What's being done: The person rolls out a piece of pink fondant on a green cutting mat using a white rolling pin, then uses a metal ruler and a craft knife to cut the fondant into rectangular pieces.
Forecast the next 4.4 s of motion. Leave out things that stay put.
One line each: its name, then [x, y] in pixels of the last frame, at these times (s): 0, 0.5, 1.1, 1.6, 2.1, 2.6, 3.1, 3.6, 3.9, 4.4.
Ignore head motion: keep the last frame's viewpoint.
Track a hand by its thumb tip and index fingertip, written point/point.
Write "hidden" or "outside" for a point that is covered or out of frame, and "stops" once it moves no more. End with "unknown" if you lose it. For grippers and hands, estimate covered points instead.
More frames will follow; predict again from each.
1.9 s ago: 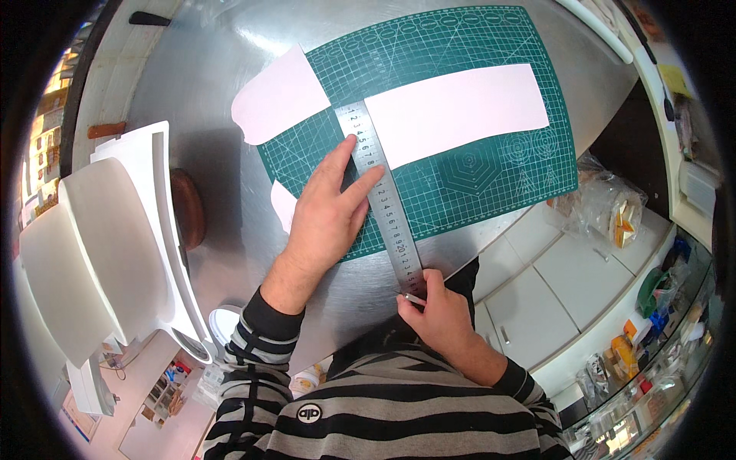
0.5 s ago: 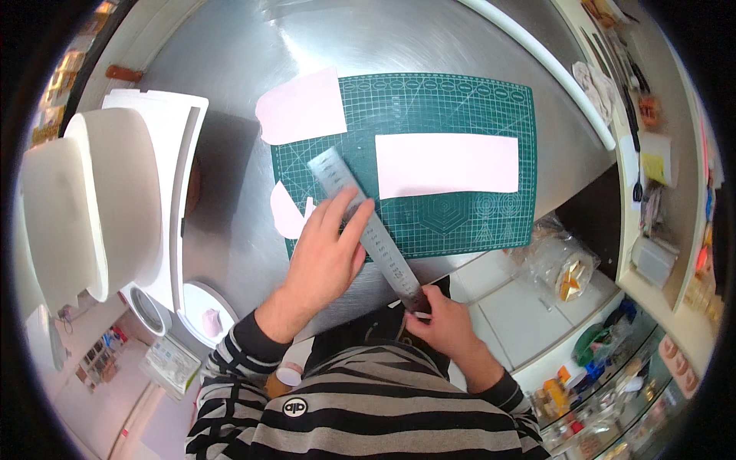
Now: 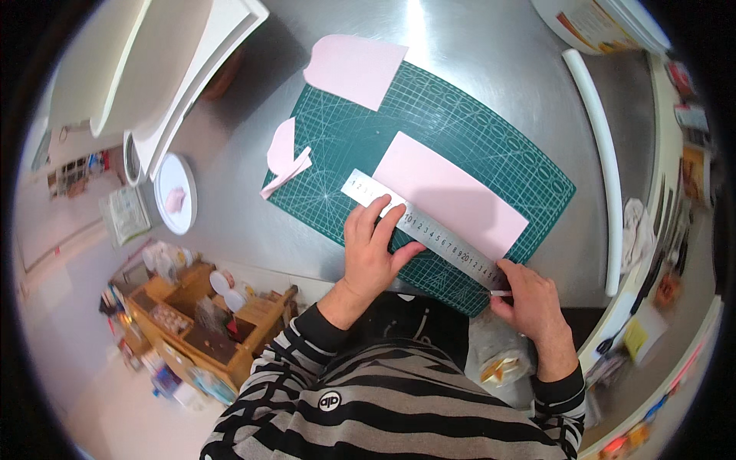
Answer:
metal ruler: [431, 235] [437, 227] [436, 228] [436, 234] [441, 234] [444, 234] [439, 235] [442, 234] [444, 242] [444, 244]
craft knife: [501, 293] [515, 286] [517, 288] [534, 301] [537, 298] [536, 298] [537, 301] [537, 299] [530, 302] [523, 300]
left hand: [419, 246]/[401, 207] [426, 244]/[405, 203] [427, 242]/[404, 204] [427, 241]/[401, 204] [427, 242]/[401, 204] [427, 243]/[405, 204] [423, 244]/[401, 205] [424, 244]/[402, 205] [416, 241]/[390, 202] [410, 237]/[385, 198]
right hand: [495, 299]/[501, 263] [504, 290]/[508, 252] [503, 298]/[509, 256] [522, 309]/[531, 274] [520, 306]/[532, 275] [520, 305]/[532, 275] [519, 307]/[531, 277] [519, 305]/[531, 275] [514, 308]/[528, 281] [514, 306]/[525, 281]

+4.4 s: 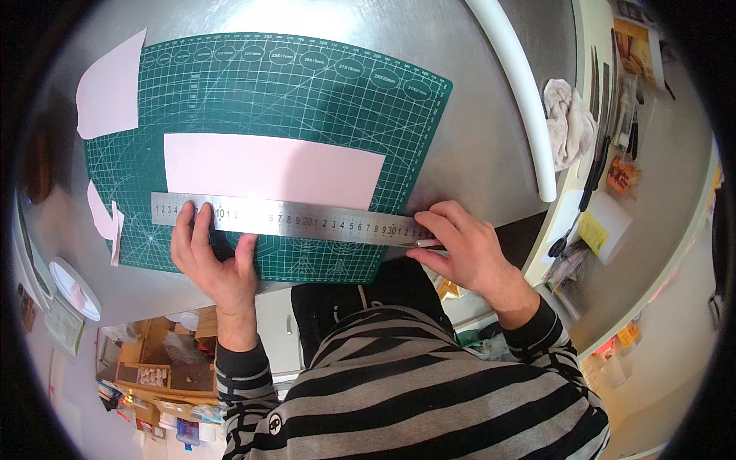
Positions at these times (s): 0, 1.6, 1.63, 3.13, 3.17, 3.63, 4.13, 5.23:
metal ruler: [292, 221] [309, 196] [309, 196] [304, 203] [305, 203] [301, 199] stops
craft knife: [427, 244] [449, 229] [449, 228] [456, 228] [455, 228] [457, 227] [456, 227] [464, 228]
small rounded pink fondant scrap: [99, 210] [99, 210] [98, 210] [108, 234] stops
left hand: [254, 229]/[204, 205] [156, 221]/[120, 215] [129, 214]/[101, 211] [246, 229]/[211, 210] [246, 229]/[211, 209] [250, 228]/[211, 201] [262, 227]/[221, 202] [261, 223]/[222, 200]
right hand: [418, 253]/[420, 221] [432, 243]/[435, 208] [433, 242]/[436, 208] [437, 239]/[441, 208] stops

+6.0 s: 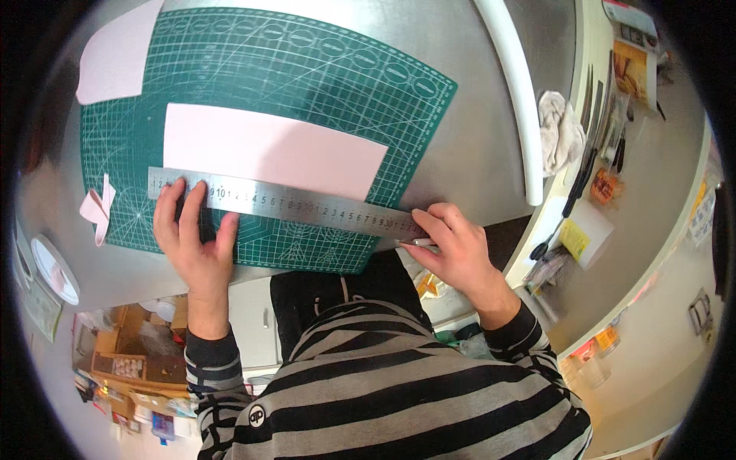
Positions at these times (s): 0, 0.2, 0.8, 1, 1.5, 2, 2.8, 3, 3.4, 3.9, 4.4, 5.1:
metal ruler: [287, 204] [289, 204] [286, 204] [285, 204] [271, 201] [246, 205] [247, 210] [255, 211] [261, 209] [271, 204] [271, 180] [415, 15]
craft knife: [421, 243] [427, 241] [421, 240] [417, 239] [312, 218] [98, 262] [107, 257] [122, 257] [248, 233] [376, 229] [401, 218] [483, 89]
long thin pink fondant strip: hidden hidden hidden hidden hidden hidden hidden hidden hidden hidden [266, 287] [263, 174]
left hand: [229, 212]/[200, 185] [225, 211]/[196, 186] [227, 212]/[199, 184] [231, 212]/[203, 184] [249, 206]/[219, 178] [252, 205]/[219, 175] [250, 204]/[220, 175] [250, 203]/[218, 176] [251, 201]/[215, 178] [246, 198]/[216, 174] [252, 249]/[197, 218] [200, 156]/[186, 163]
right hand: [412, 246]/[416, 215] [409, 246]/[411, 215] [406, 244]/[411, 213] [406, 242]/[414, 212] [393, 194]/[372, 152] [228, 178]/[206, 154] [227, 182]/[206, 164] [244, 187]/[224, 166] [363, 203]/[334, 189] [448, 224]/[425, 210] [418, 191]/[409, 189] [475, 95]/[476, 74]

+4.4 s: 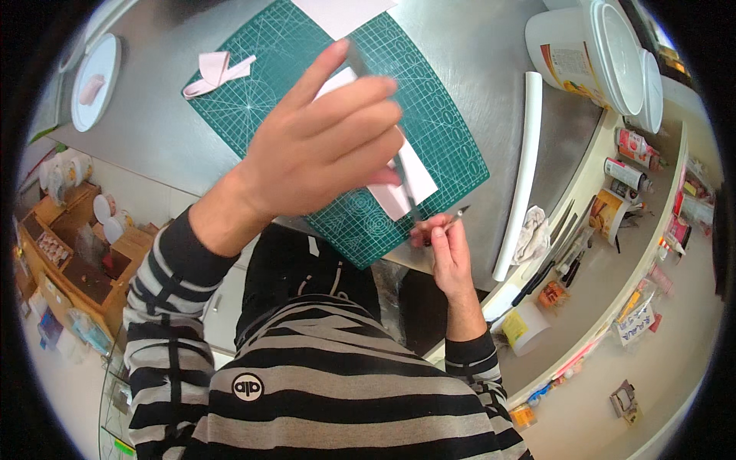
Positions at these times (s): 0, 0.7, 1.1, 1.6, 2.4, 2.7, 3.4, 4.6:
metal ruler: [397, 159] [488, 125] [484, 119] [491, 147] stops
craft knife: [453, 219] [507, 182] [505, 180] [542, 195] stops
rectangular pink fondant piece: [412, 172] [412, 172] [412, 172] [408, 159] [622, 307] [452, 183] [430, 157] [474, 142]
long thin pink fondant strip: [385, 204] [345, 158] [275, 78] [258, 71] stops
left hand: [389, 179]/[392, 139] [315, 113]/[301, 108] [235, 53]/[237, 32] [334, 92]/[313, 76] [490, 230]/[507, 214] [400, 212]/[398, 202] [392, 113]/[386, 102] [390, 139]/[402, 128]
right hand: [439, 227]/[432, 224] [492, 189]/[499, 177] [486, 187]/[498, 173] [452, 198]/[463, 180] [495, 201]/[498, 168] [398, 210]/[398, 190] [393, 164]/[409, 149] [391, 162]/[419, 134]

